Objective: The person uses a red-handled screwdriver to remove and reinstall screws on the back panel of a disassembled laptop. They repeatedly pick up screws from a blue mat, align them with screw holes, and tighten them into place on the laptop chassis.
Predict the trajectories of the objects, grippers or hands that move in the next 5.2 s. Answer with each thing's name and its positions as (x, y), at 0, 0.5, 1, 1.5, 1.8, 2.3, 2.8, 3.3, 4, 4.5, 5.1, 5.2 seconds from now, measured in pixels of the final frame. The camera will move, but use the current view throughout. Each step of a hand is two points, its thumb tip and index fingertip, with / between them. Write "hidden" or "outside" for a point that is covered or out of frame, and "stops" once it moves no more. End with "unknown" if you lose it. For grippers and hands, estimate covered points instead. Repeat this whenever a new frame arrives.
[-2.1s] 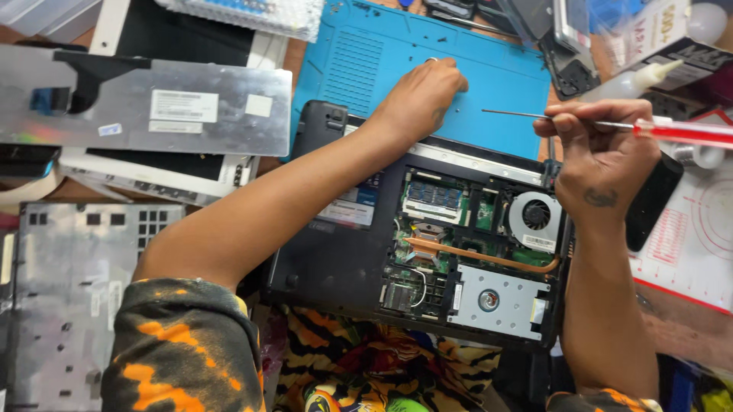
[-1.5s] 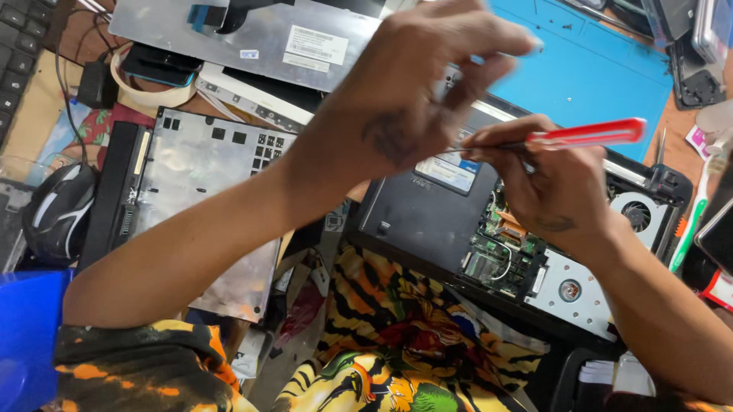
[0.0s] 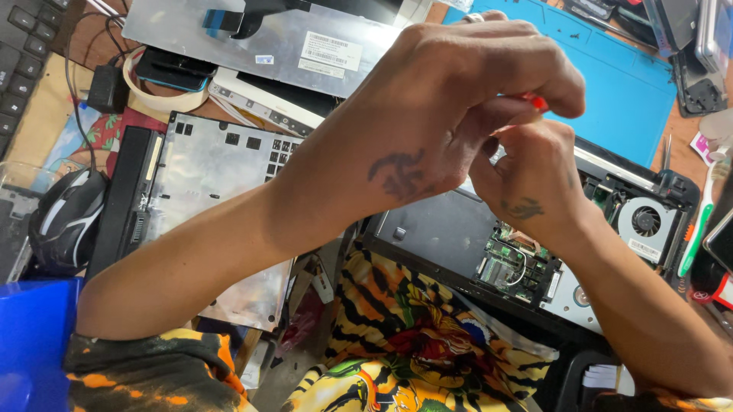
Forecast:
red-handled screwdriver: (534, 103) (477, 109) (490, 122) (485, 111) (487, 111) (482, 103) (536, 101) (550, 106) (525, 109) (543, 110) outside outside
left hand: (496, 122)/(548, 109) (482, 141)/(565, 55) (481, 141)/(550, 54) (516, 162)/(484, 97) (479, 141)/(488, 115) (489, 134)/(477, 109) (438, 137)/(442, 134) (414, 152)/(412, 160) (413, 154)/(406, 151) (419, 155)/(425, 141) (509, 103)/(505, 109) (523, 90)/(524, 94)
right hand: (473, 147)/(475, 137) (471, 148)/(458, 142) (470, 134)/(464, 144) (448, 138)/(455, 129) (453, 144)/(447, 134) (455, 137)/(450, 125) (467, 132)/(465, 120) (480, 131)/(480, 124) (464, 136)/(465, 124) (469, 136)/(471, 127) (688, 91)/(706, 85) (707, 94)/(725, 93)

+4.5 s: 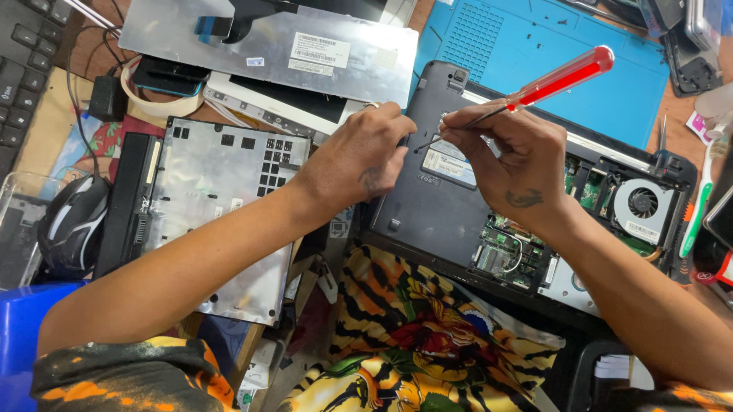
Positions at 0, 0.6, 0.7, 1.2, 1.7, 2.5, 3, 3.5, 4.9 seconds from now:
red-handled screwdriver: (518, 101) outside outside (678, 150) (585, 192) (592, 187) (553, 187) (571, 181) (723, 178)
left hand: (403, 152)/(408, 139) (493, 96)/(490, 102) (508, 82)/(509, 86) (496, 86)/(497, 76) (438, 135)/(447, 128) (613, 230)/(628, 182) (555, 216)/(568, 198) (568, 219)/(562, 201) (513, 185)/(515, 185)
right hand: (449, 130)/(450, 122) (659, 72)/(676, 65) (681, 74)/(698, 72) (582, 161)/(594, 153) (528, 203)/(530, 200) (518, 209)/(529, 215) (512, 216)/(504, 206) (516, 210)/(511, 206) (600, 179)/(609, 171)

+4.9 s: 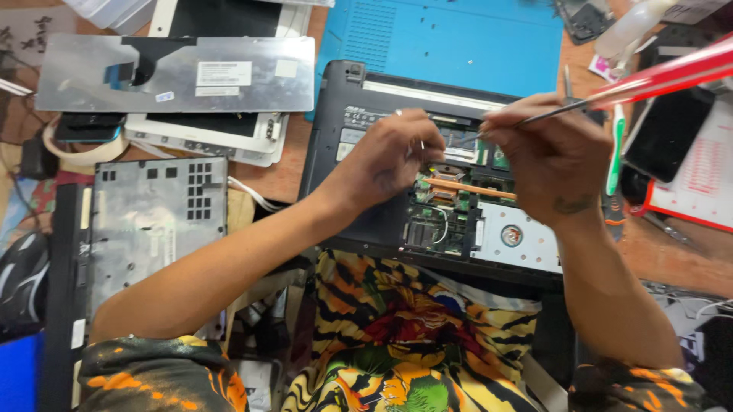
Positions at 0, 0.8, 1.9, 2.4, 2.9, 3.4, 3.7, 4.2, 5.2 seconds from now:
red-handled screwdriver: (601, 98) (676, 157) (549, 207) (536, 207) (516, 267) (570, 253) (580, 262) (555, 276) (673, 114)
black laptop with open back panel: (452, 177) (452, 177) (452, 177) (452, 177) (453, 177) (453, 195) (454, 201) (469, 208) (459, 208)
silver optical drive: hidden hidden (290, 172) (287, 174) (285, 186) (292, 261) (293, 275) (270, 300) (147, 289)
left hand: (435, 149)/(437, 149) (332, 132)/(326, 129) (270, 170)/(263, 143) (265, 165)/(249, 151) (267, 175)/(257, 163) (274, 253)/(256, 245) (284, 292)/(259, 275) (235, 332)/(221, 310) (137, 330)/(96, 329)
right hand: (499, 125)/(504, 116) (592, 192)/(586, 178) (508, 256)/(497, 241) (503, 257)/(491, 244) (489, 304)/(490, 307) (533, 275)/(525, 303) (539, 282)/(528, 310) (523, 307)/(500, 311) (648, 134)/(627, 134)

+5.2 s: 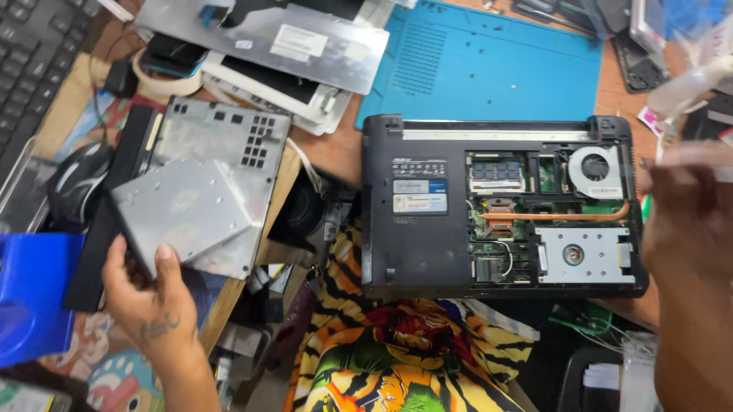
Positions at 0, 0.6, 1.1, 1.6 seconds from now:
red-handled screwdriver: (699, 158) (601, 61) (667, 52) (617, 104)
silver optical drive: (183, 214) (194, 189) stops
left hand: (163, 249)/(123, 239) (248, 235)/(228, 224) (437, 130)/(438, 119) (463, 145)/(457, 122)
right hand: (675, 171)/(656, 169) (557, 73)/(562, 74) (587, 70)/(601, 65) (545, 116)/(564, 103)

